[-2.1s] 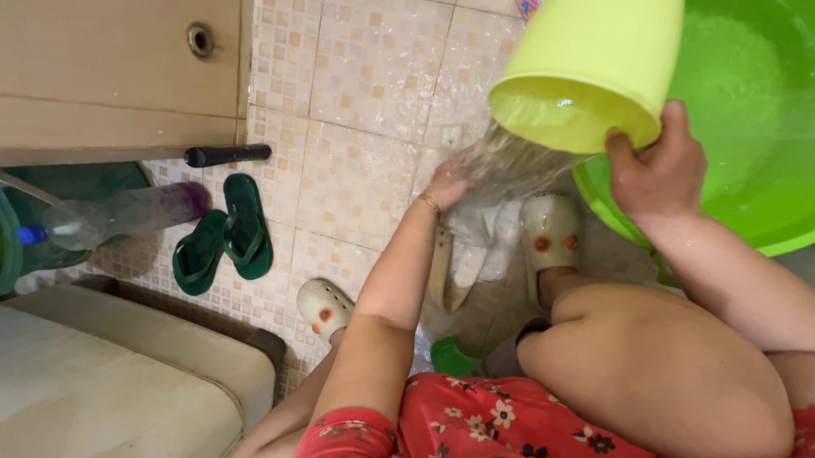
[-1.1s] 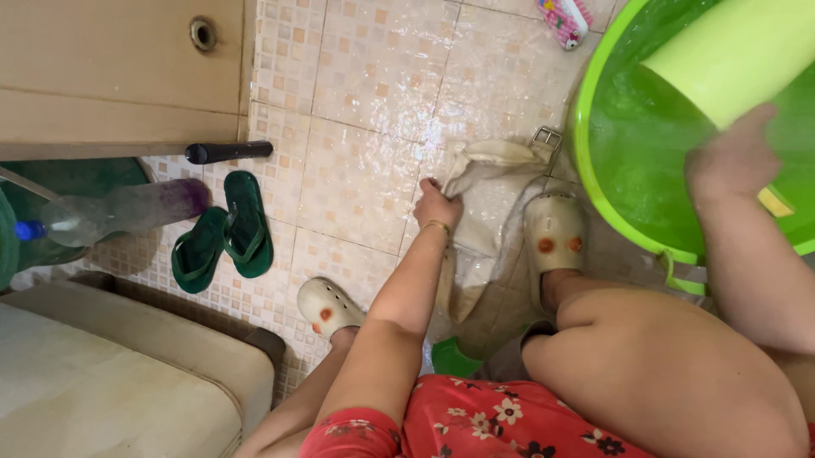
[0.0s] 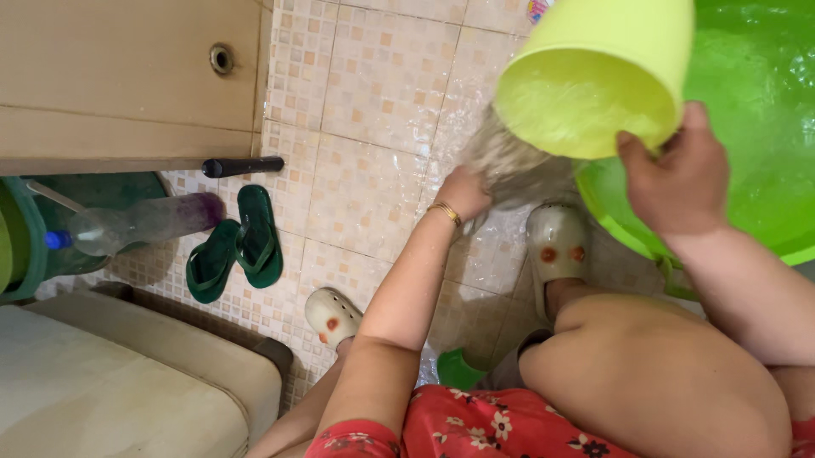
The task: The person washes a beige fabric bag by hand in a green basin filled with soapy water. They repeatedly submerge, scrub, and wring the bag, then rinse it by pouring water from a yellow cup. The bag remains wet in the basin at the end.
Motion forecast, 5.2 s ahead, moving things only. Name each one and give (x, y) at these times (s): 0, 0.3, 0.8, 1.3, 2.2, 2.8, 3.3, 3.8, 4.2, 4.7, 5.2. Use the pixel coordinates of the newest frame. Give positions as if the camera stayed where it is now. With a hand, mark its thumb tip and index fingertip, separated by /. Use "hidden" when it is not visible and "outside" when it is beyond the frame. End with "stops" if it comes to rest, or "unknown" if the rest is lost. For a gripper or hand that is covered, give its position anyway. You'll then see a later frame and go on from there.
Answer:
beige fabric bag: (509, 165) (490, 164) (482, 170) (467, 157) (449, 131) (590, 65) (773, 34) (687, 97) (706, 85) (638, 142) (634, 125)
yellow plastic dipper cup: (599, 74) (530, 72) (560, 80) (743, 150) (764, 236) (678, 278) (658, 265) stops
left hand: (483, 192)/(484, 185) (477, 186)/(470, 152) (450, 190)/(461, 163) (423, 187)/(424, 155) (403, 134)/(399, 84) (542, 14)/outside (719, 11)/outside (684, 30)/(689, 37) (654, 59)/(622, 9) (663, 49)/(621, 58) (653, 58)/(638, 64)
right hand: (625, 134)/(647, 119) (566, 139)/(590, 119) (580, 130)/(609, 118) (770, 219)/(769, 215) outside/(804, 312) (714, 373)/(673, 356) (768, 138)/outside (792, 37)/(774, 52) outside/(807, 61) (628, 84)/(660, 64) (644, 92)/(654, 93)

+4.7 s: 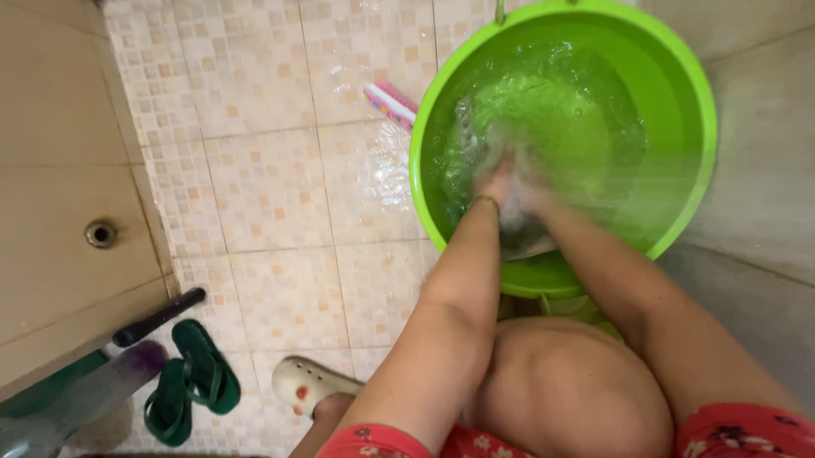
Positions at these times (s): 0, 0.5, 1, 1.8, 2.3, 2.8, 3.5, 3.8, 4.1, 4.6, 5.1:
beige fabric bag: (520, 204) (511, 190) (510, 180) (516, 195) (513, 181) (528, 173) (514, 185) (536, 203) (528, 162) (532, 159) (538, 170)
left hand: (507, 128)/(481, 133) (502, 138)/(497, 137) (493, 144)/(517, 147) (489, 134)/(511, 146) (494, 138)/(496, 146) (502, 129)/(527, 132) (495, 133)/(492, 141) (526, 153)/(501, 152) (519, 127)/(529, 128) (520, 139)/(496, 139) (519, 161)/(516, 165)
right hand: (492, 159)/(515, 131) (509, 161)/(520, 156) (500, 163)/(513, 137) (508, 149)/(522, 134) (518, 135)/(518, 141) (538, 140)/(542, 134) (525, 147)/(540, 137) (535, 162)/(548, 147) (526, 151)/(544, 131) (543, 131)/(570, 120) (555, 135)/(563, 132)

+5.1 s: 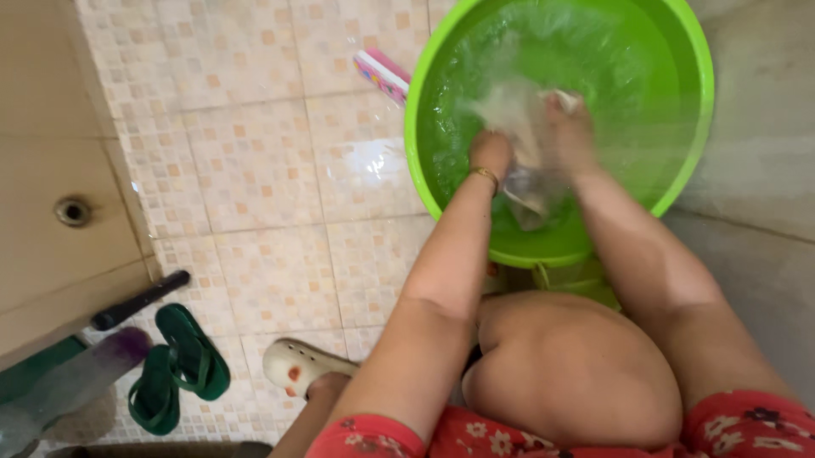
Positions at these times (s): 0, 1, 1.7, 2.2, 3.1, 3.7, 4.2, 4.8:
beige fabric bag: (523, 140) (507, 108) (513, 168) (508, 155) (507, 160) (504, 163) (512, 158) (507, 125)
left hand: (504, 132)/(501, 136) (486, 94)/(510, 94) (496, 119)/(483, 125) (490, 105)/(495, 113) (494, 109)/(499, 112) (496, 106)/(518, 118) (500, 107)/(496, 121) (484, 93)/(497, 96)
right hand: (540, 101)/(549, 99) (488, 131)/(515, 95) (507, 114)/(520, 103) (517, 98)/(518, 108) (515, 102)/(521, 111) (504, 121)/(511, 111) (522, 109)/(524, 118) (496, 108)/(512, 97)

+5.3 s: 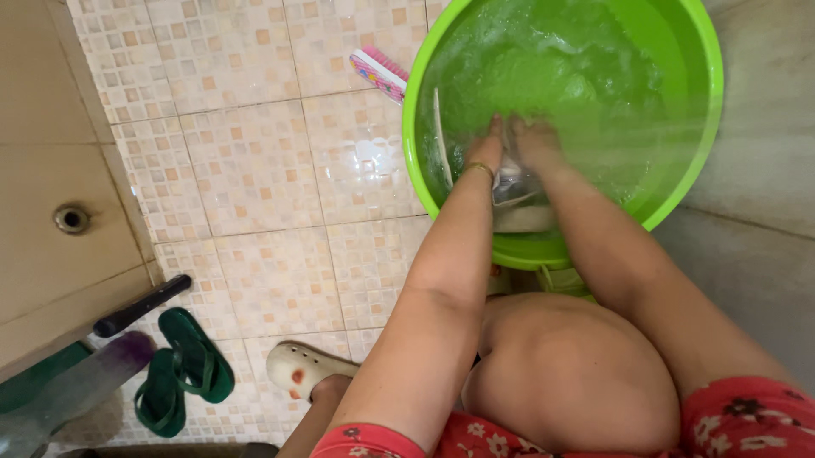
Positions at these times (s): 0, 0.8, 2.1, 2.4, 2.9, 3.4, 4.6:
beige fabric bag: (514, 176) (427, 174) (173, 372) (211, 368) (282, 360) (247, 384) outside
left hand: (494, 117)/(487, 127) (371, 158)/(342, 87) (106, 383)/(130, 366) (227, 368)/(169, 352) (252, 350)/(253, 337) (196, 407)/(205, 395) outside
right hand: (508, 127)/(516, 123) (459, 201)/(466, 132) (217, 382)/(213, 374) (223, 380)/(218, 361) (255, 355)/(264, 351) (283, 336)/(296, 329) (275, 409)/(259, 406)

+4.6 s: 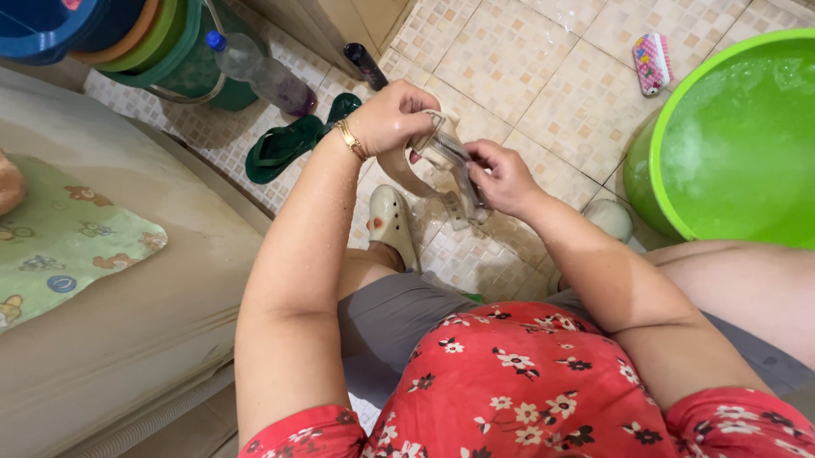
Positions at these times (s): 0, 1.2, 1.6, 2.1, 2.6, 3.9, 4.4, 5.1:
beige fabric bag: (443, 159) (492, 153) (503, 163) (480, 156) (504, 155) (484, 151) (492, 163) (515, 141)
left hand: (430, 125)/(430, 136) (453, 141)/(457, 119) (483, 151)/(486, 126) (454, 145)/(470, 128) (461, 156)/(468, 149) (473, 141)/(469, 121) (480, 155)/(482, 126) (492, 184)/(453, 138)
right hand: (470, 166)/(463, 154) (534, 108)/(518, 116) (517, 175)/(500, 124) (508, 140)/(503, 130) (537, 121)/(519, 112) (496, 157)/(513, 106) (526, 117)/(515, 130) (595, 101)/(562, 110)

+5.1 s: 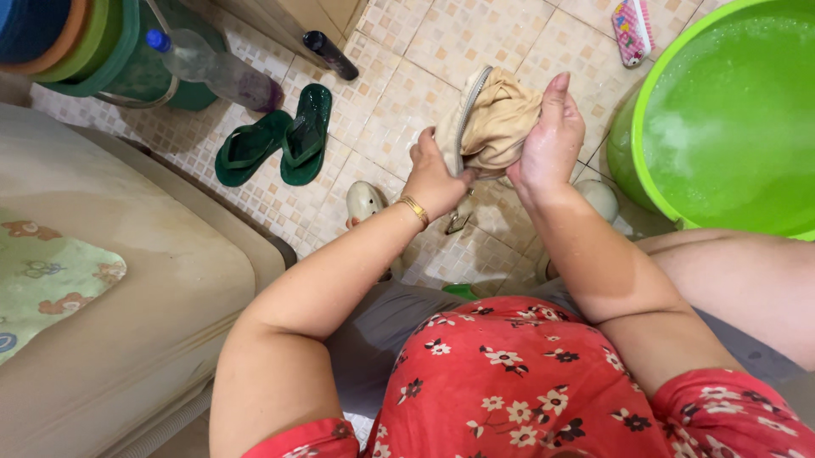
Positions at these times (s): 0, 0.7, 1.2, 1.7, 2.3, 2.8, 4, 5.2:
beige fabric bag: (490, 127) (490, 148) (481, 149) (468, 153) (493, 168) (473, 129) (470, 148) (692, 148)
left hand: (471, 174)/(427, 129) (464, 138)/(475, 124) (460, 153)/(473, 121) (444, 140)/(431, 150) (476, 208)/(467, 128) (469, 147)/(453, 96) (466, 129)/(459, 122) (697, 129)/(687, 119)
right hand: (567, 81)/(535, 92) (526, 84)/(493, 99) (567, 69)/(542, 67) (473, 130)/(484, 124) (519, 91)/(508, 100) (533, 163)/(521, 51) (475, 136)/(467, 126) (689, 144)/(722, 130)

